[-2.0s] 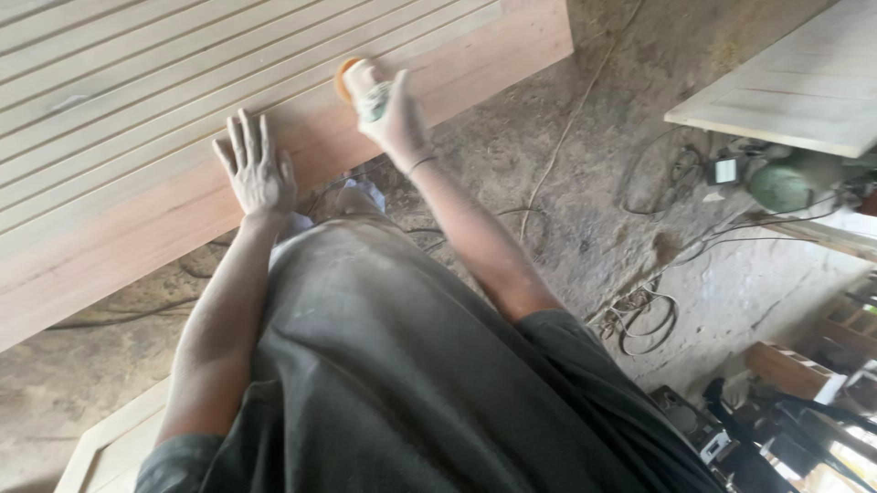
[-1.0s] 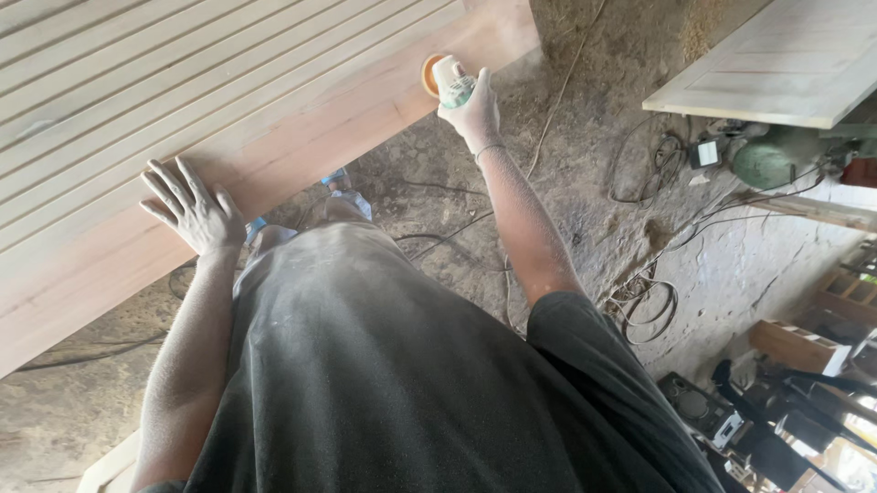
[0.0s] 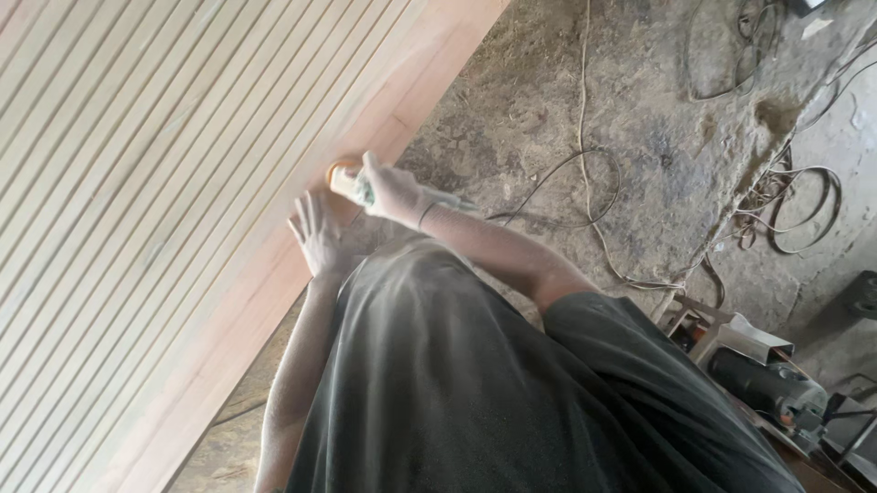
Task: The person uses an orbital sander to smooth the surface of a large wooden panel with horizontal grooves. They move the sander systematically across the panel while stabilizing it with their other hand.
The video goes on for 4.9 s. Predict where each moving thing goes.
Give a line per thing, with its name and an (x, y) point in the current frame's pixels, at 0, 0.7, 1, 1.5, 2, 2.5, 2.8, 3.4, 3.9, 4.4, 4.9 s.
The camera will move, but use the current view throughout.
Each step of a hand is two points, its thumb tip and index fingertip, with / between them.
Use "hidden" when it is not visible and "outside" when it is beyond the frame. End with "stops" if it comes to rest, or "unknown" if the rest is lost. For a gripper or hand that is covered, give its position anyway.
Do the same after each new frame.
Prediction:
white and green sander with orange disc: (364, 189) (473, 52) (483, 34) (383, 192) (390, 117) (430, 21) (376, 59) (336, 171) (310, 235) (291, 255) (313, 164)
left hand: (343, 226)/(317, 194) (356, 232)/(329, 200) (353, 231)/(331, 200) (342, 220)/(309, 194) (352, 224)/(317, 202) (366, 236)/(331, 213) (367, 242)/(341, 220) (318, 295)/(284, 286) (241, 344)/(214, 348) (248, 345)/(218, 350) (255, 342)/(222, 349)
right hand: (365, 202)/(369, 165) (459, 73)/(487, 35) (461, 54)/(494, 18) (383, 203)/(386, 169) (381, 134)/(388, 100) (404, 37)/outside (360, 82)/(374, 32) (332, 193)/(330, 149) (306, 250)/(300, 217) (296, 269)/(281, 232) (316, 187)/(308, 149)

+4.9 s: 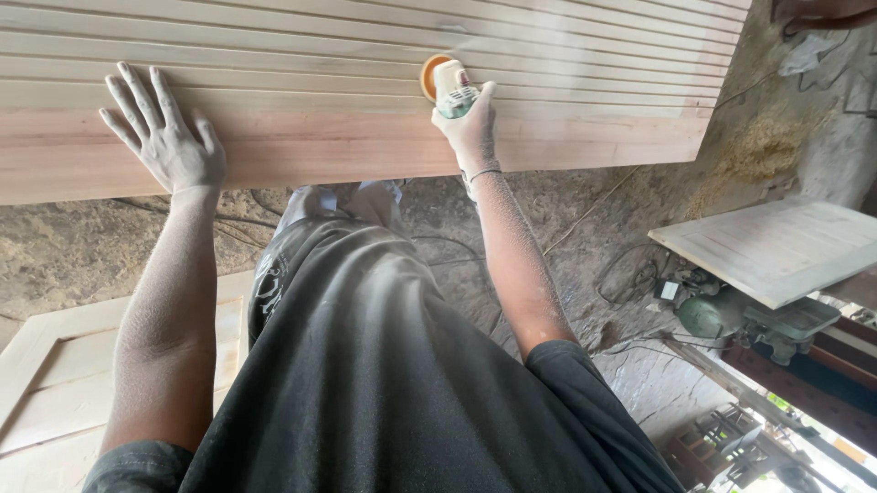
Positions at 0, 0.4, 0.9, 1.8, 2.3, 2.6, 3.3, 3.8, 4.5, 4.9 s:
white and green sander with orange disc: (458, 101) (486, 101) (315, 108) (448, 130) (484, 126) (526, 104) (391, 98) (468, 110) (581, 112) (588, 107)
left hand: (194, 113)/(144, 65) (201, 114)/(151, 65) (227, 122)/(188, 71) (326, 152)/(314, 102) (325, 151)/(310, 101) (325, 151)/(313, 105) (298, 105)/(279, 49) (307, 96)/(273, 46) (431, 130)/(426, 87) (453, 157)/(462, 119)
right hand: (432, 111)/(471, 92) (459, 95)/(512, 95) (307, 123)/(343, 78) (425, 141)/(470, 114) (459, 131)/(500, 114) (505, 103)/(551, 96) (373, 105)/(424, 79) (455, 114)/(492, 96) (563, 116)/(600, 104) (574, 101)/(609, 103)

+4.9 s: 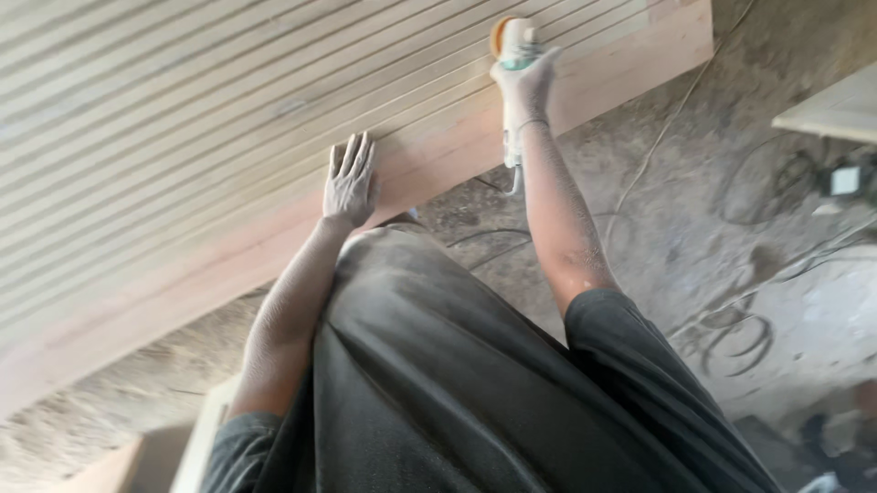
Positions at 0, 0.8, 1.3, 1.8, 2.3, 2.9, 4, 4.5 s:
white and green sander with orange disc: (517, 62) (445, 95) (486, 73) (454, 58) (318, 105) (266, 118) (335, 112) (365, 71)
left hand: (376, 178)/(369, 139) (358, 129)/(342, 85) (366, 149)/(346, 109) (338, 171)/(328, 133) (210, 148)/(173, 106) (123, 141)/(85, 118) (240, 162)/(207, 124) (210, 184)/(178, 150)
right hand: (494, 65)/(544, 46) (433, 106)/(474, 69) (468, 92)/(507, 54) (426, 56)/(480, 31) (295, 117)/(346, 77) (262, 135)/(288, 84) (323, 120)/(345, 67) (332, 75)/(395, 52)

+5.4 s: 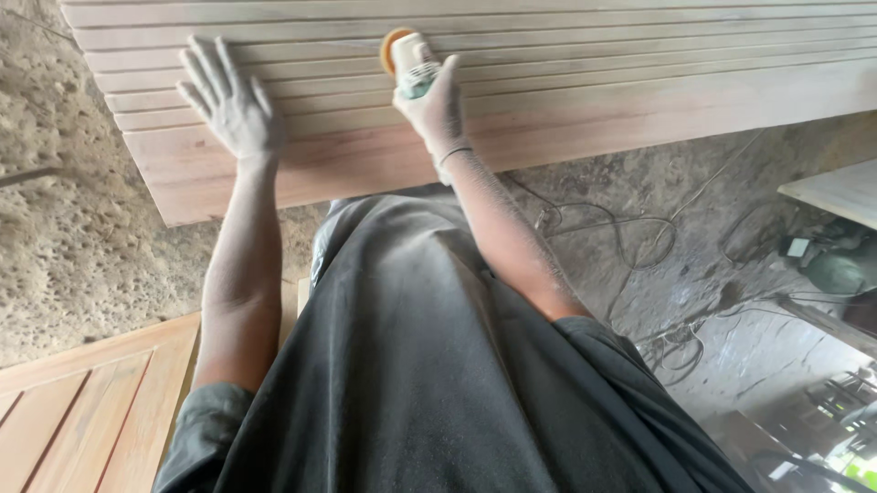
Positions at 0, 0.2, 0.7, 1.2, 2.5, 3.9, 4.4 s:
white and green sander with orange disc: (419, 79) (352, 94) (375, 99) (455, 63) (311, 73) (443, 98) (456, 100)
left hand: (252, 77)/(218, 44) (225, 91)/(189, 59) (246, 113)/(207, 76) (336, 103)/(312, 56) (180, 96)/(144, 54) (307, 133)/(293, 90) (351, 164)/(359, 129)
right hand: (397, 95)/(441, 66) (339, 110)/(379, 61) (363, 117)/(393, 71) (433, 78)/(477, 35) (290, 94)/(336, 51) (420, 108)/(460, 80) (433, 99)/(491, 89)

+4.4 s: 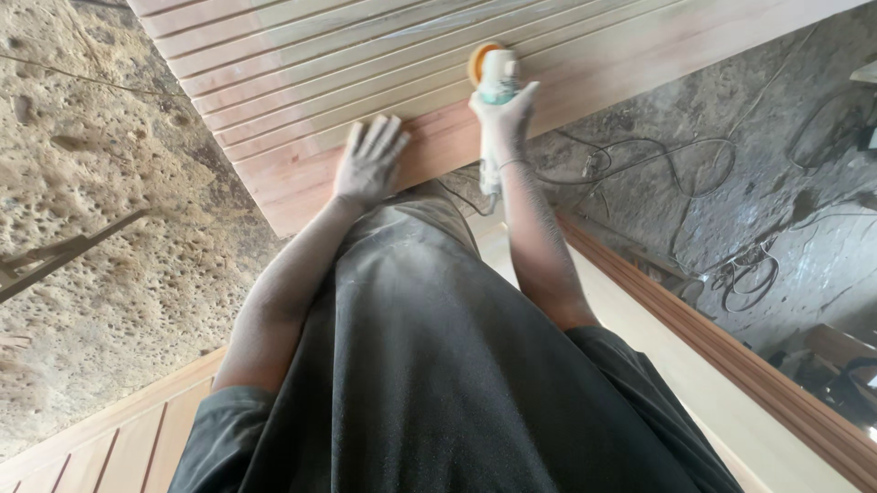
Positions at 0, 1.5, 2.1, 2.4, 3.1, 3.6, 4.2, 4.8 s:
white and green sander with orange disc: (497, 92) (571, 58) (467, 85) (399, 128) (537, 69) (595, 76) (433, 125) (405, 176)
left hand: (396, 167)/(402, 131) (291, 87)/(265, 45) (296, 84)/(267, 41) (325, 96)/(305, 54) (388, 135)/(385, 95) (377, 130)/(365, 90) (273, 142)/(248, 105) (333, 187)/(318, 149)
right hand: (474, 94)/(534, 77) (548, 64)/(596, 45) (446, 94)/(494, 67) (395, 143)/(428, 95) (511, 82)/(561, 55) (571, 76)/(627, 78) (411, 134)/(456, 111) (396, 190)/(423, 160)

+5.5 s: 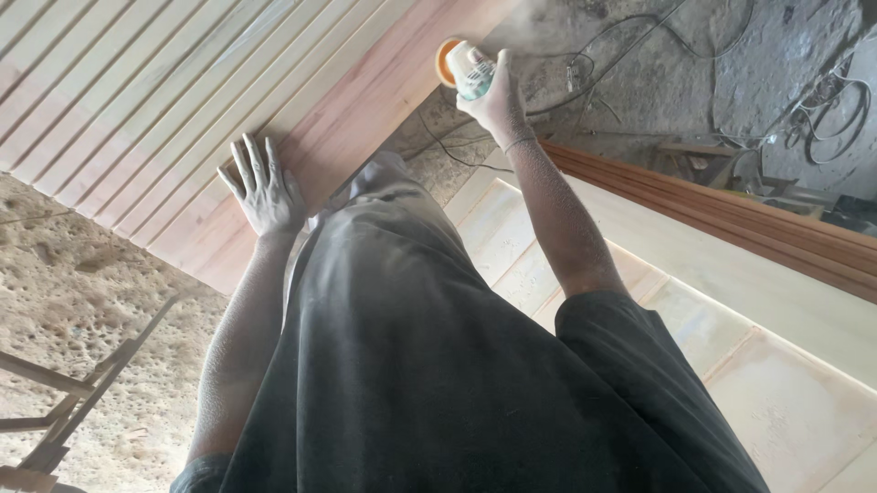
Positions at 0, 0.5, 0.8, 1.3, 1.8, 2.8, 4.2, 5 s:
white and green sander with orange disc: (476, 78) (447, 92) (396, 132) (464, 81) (514, 38) (334, 215) (503, 93) (510, 16)
left hand: (290, 173)/(265, 138) (298, 193)/(274, 159) (294, 189)/(262, 158) (292, 194)/(262, 165) (289, 191)/(255, 165) (230, 303)/(200, 310) (317, 184)/(280, 154) (366, 230)/(357, 189)
right hand: (456, 102)/(495, 58) (428, 103)/(464, 75) (387, 154)/(419, 102) (448, 100)/(476, 61) (496, 61)/(534, 20) (337, 233)/(331, 190) (487, 114)/(520, 79) (485, 25)/(536, 1)

